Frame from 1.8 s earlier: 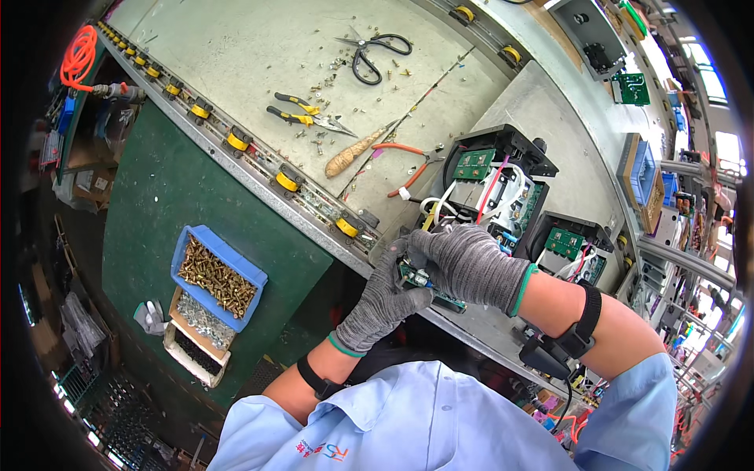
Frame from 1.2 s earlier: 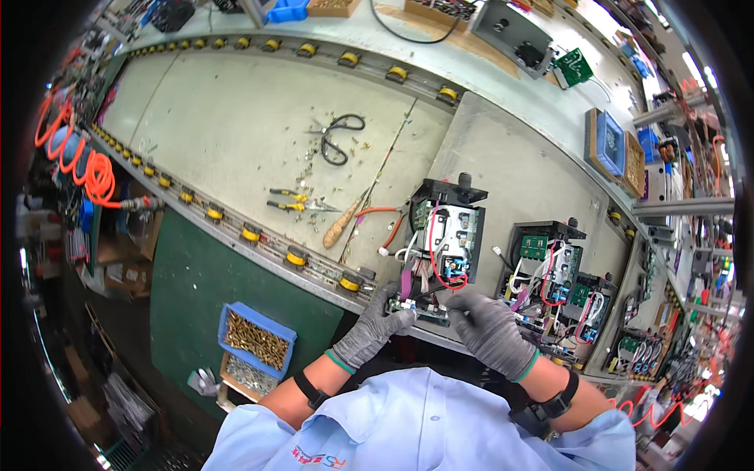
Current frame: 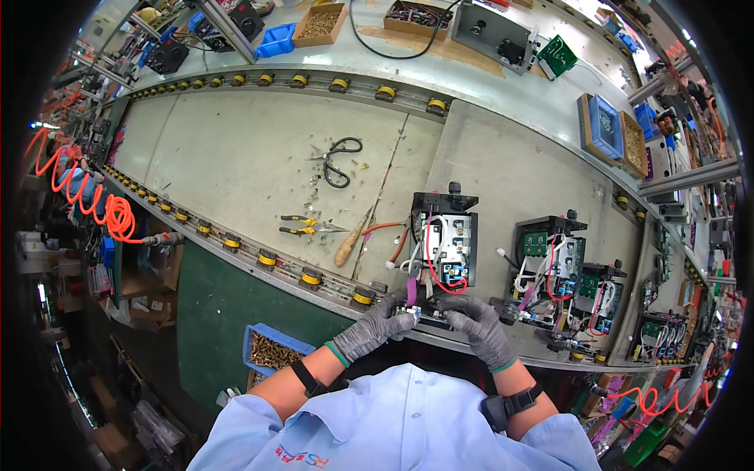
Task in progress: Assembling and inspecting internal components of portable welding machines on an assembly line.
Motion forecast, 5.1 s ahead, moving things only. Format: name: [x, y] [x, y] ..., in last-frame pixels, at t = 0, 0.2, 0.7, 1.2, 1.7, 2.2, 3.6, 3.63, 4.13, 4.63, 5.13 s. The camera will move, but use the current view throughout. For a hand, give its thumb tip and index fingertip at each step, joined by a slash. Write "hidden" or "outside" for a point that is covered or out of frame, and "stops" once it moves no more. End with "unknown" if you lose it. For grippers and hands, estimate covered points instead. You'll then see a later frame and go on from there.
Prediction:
black welding machine with red-labelled front panel: [441, 254] [439, 255] [439, 251] [442, 252] [441, 254] [441, 256] [440, 257] [440, 258] [424, 255] [409, 253] [423, 248]
left hand: [417, 317]/[412, 297] [416, 317]/[411, 298] [418, 315]/[413, 299] [415, 318]/[414, 299] [416, 316]/[415, 300] [414, 325]/[414, 295] [412, 326]/[411, 296] [412, 325]/[411, 296] [399, 314]/[401, 293] [374, 314]/[383, 292] [371, 304]/[392, 295]
right hand: [454, 314]/[449, 302] [474, 307]/[469, 298] [483, 266]/[471, 251] [459, 312]/[463, 314] [460, 312]/[462, 320] [452, 302]/[453, 309] [451, 330]/[458, 318] [451, 333]/[460, 320] [445, 350]/[450, 331] [474, 365]/[470, 340] [477, 369]/[477, 342]

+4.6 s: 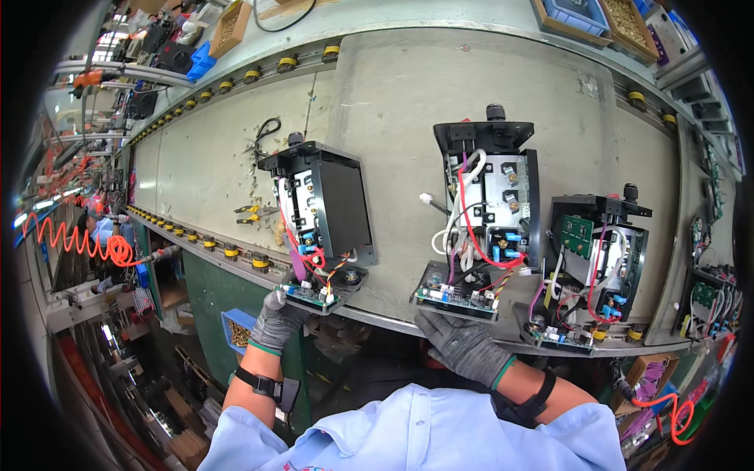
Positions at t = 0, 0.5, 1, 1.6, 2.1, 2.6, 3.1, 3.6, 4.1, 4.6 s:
black welding machine with red-labelled front panel: [322, 221] [319, 214] [316, 235] [316, 212] [317, 215] [320, 210] [315, 220] [316, 228] [317, 237] [315, 239]
left hand: [278, 293]/[304, 268] [268, 284]/[299, 271] [282, 280]/[315, 256] [256, 257]/[307, 259] [257, 269]/[303, 252] [262, 267]/[304, 245] [267, 257]/[304, 241] [278, 244]/[312, 244] [278, 264]/[317, 264] [280, 264]/[320, 266]
right hand: [432, 349]/[422, 317] [434, 355]/[428, 320] [347, 306]/[333, 274] [327, 283]/[308, 251] [320, 288]/[312, 245] [285, 265]/[312, 222] [302, 272]/[300, 244] [327, 229]/[312, 236] [334, 219]/[318, 217] [345, 222]/[324, 213]

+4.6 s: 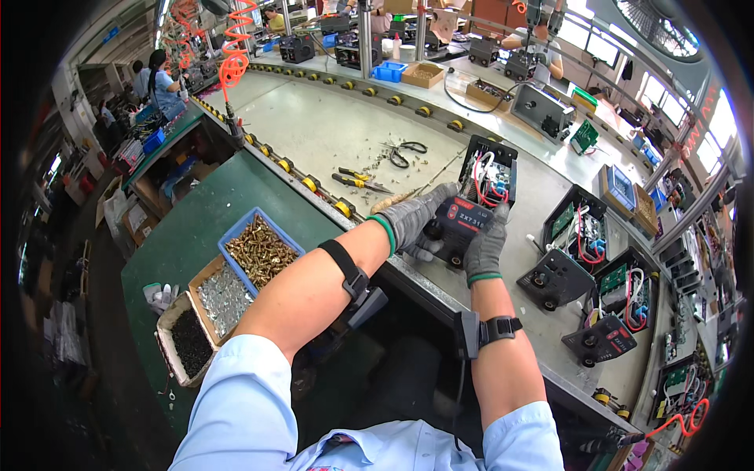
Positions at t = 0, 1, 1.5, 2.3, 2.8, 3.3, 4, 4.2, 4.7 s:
black welding machine with red-labelled front panel: [477, 200] [465, 207] [465, 218] [493, 188] [491, 193] [483, 210] stops
left hand: [460, 186]/[456, 225] [444, 249]/[443, 234] [448, 240]/[445, 225] [474, 198]/[464, 172] [461, 187]/[452, 176] [444, 180]/[440, 178] [453, 197]/[461, 186] [458, 204]/[457, 194] [462, 150]/[459, 147]
right hand: [507, 202]/[476, 200] [478, 242]/[487, 240] [477, 259]/[478, 256] [526, 180]/[516, 181] [520, 182]/[516, 189] [543, 188]/[533, 181] [552, 191]/[541, 182] stops

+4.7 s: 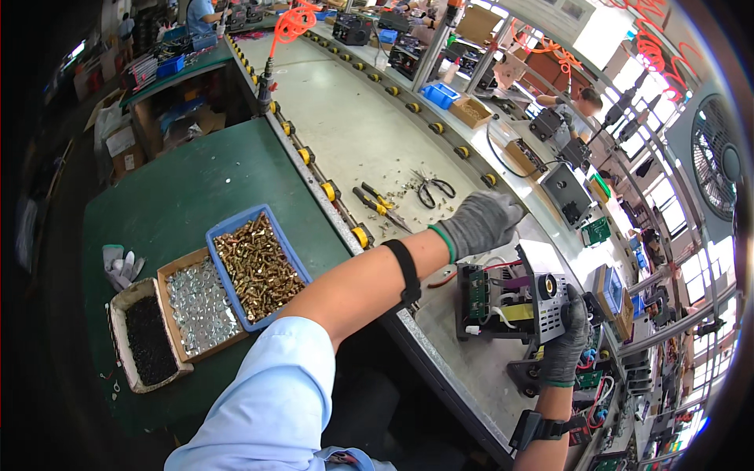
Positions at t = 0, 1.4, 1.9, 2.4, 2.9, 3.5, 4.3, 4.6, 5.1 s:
black welding machine with red-labelled front panel: [511, 297] [526, 310] [536, 299] stops
black welding machine with plain grey front panel: [576, 349] [576, 349] [576, 349] [562, 344] [557, 343] [578, 395] [589, 339] [586, 361] [590, 368]
left hand: [510, 227]/[507, 221] [497, 290]/[491, 283] [485, 293]/[477, 277] [504, 370]/[506, 350] [510, 370]/[511, 359] [528, 397]/[522, 385] [569, 333]/[570, 309] [556, 359]/[557, 322] [557, 359]/[550, 328]
right hand: [581, 303]/[567, 288] [566, 315]/[567, 296] [517, 402]/[536, 386] [527, 392]/[552, 384] [515, 384]/[531, 370] [544, 425]/[533, 408] [589, 360]/[581, 355] [592, 377]/[581, 372] [590, 375]/[576, 378]

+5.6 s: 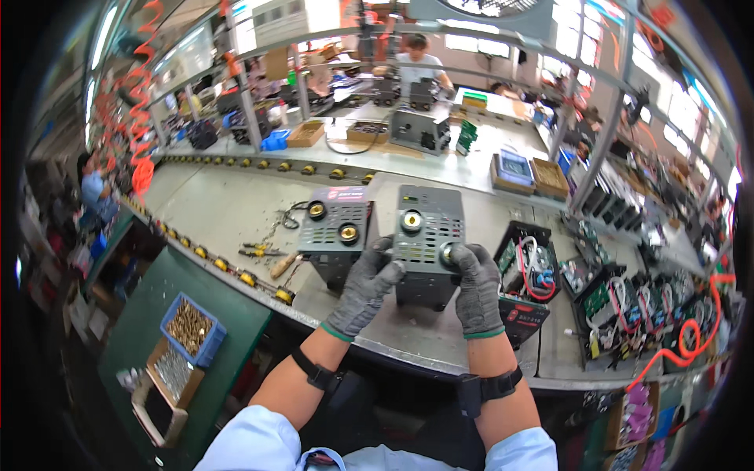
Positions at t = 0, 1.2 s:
black welding machine with plain grey front panel: [428, 245] [462, 265]
left hand: [402, 264]/[396, 238] [426, 276]/[417, 260]
right hand: [458, 251]/[457, 255] [509, 233]/[500, 233]

